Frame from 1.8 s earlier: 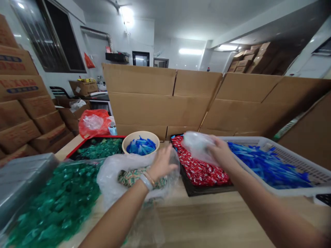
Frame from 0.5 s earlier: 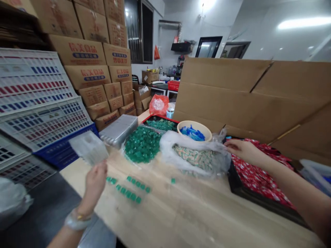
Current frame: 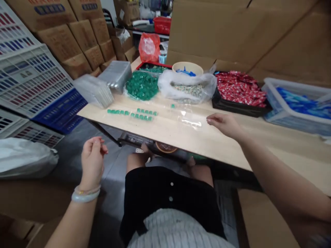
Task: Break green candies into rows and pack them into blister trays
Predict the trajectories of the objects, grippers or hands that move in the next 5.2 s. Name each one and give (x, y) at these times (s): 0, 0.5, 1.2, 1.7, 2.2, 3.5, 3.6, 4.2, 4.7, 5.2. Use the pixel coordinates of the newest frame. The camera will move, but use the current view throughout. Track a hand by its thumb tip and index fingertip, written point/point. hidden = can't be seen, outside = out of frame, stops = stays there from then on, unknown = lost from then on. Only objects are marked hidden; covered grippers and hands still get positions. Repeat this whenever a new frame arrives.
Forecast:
left hand: (98, 137)/(99, 138) (65, 184)/(72, 179) (134, 121)/(136, 125) (137, 121)/(138, 126) (136, 121)/(138, 125) (131, 110)/(133, 113) (130, 112)/(132, 115) (127, 107)/(129, 110) (132, 106)/(134, 109) (134, 108)/(136, 112)
right hand: (207, 119)/(207, 120) (252, 183)/(247, 177) (183, 137)/(184, 131) stops

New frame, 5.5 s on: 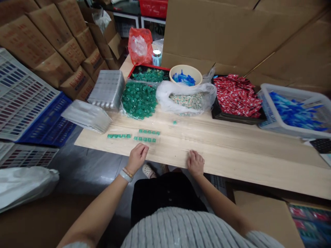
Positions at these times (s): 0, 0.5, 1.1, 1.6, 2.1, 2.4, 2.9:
left hand: (147, 149)/(149, 152) (148, 150)/(150, 152) (158, 148)/(159, 151) (155, 149)/(156, 152) (154, 156)/(154, 158) (177, 165)/(174, 168) (174, 161)/(172, 164)

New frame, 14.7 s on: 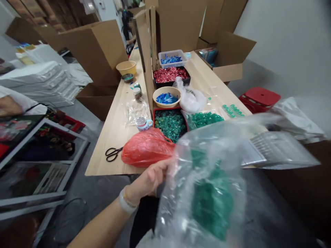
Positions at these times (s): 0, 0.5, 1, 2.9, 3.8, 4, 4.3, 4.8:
clear bag of green candies: (207, 189) (178, 165) (162, 151) (164, 144) stops
red plastic bag: (146, 148) (133, 143) (130, 139) stops
blister tray with a row of green candies: (236, 110) (236, 110) (236, 110) (236, 110) (236, 110) (236, 107) (232, 107) (246, 104)
left hand: (164, 177)/(169, 161) (131, 136)/(133, 137) (129, 124)/(133, 120) (277, 158)/(283, 156) (269, 106)/(262, 108) (250, 104)/(242, 101) (246, 103)/(240, 101) (256, 97)/(250, 96)

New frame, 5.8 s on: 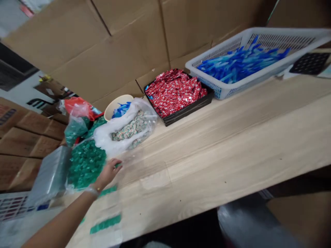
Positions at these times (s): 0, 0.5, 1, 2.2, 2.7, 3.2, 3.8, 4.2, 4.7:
blister tray with one green candy: (129, 164) (125, 219) (141, 209) (148, 210) stops
small green candy: hidden hidden hidden hidden hidden hidden (98, 153) (88, 164) (116, 157)
left hand: (122, 165)/(122, 163) (106, 217)/(112, 213) (129, 217)/(132, 217) (93, 213)/(94, 202) (83, 177)/(85, 177) (77, 174)/(80, 172) (85, 161)/(87, 160) (84, 165)/(87, 164) (101, 168)/(100, 166)

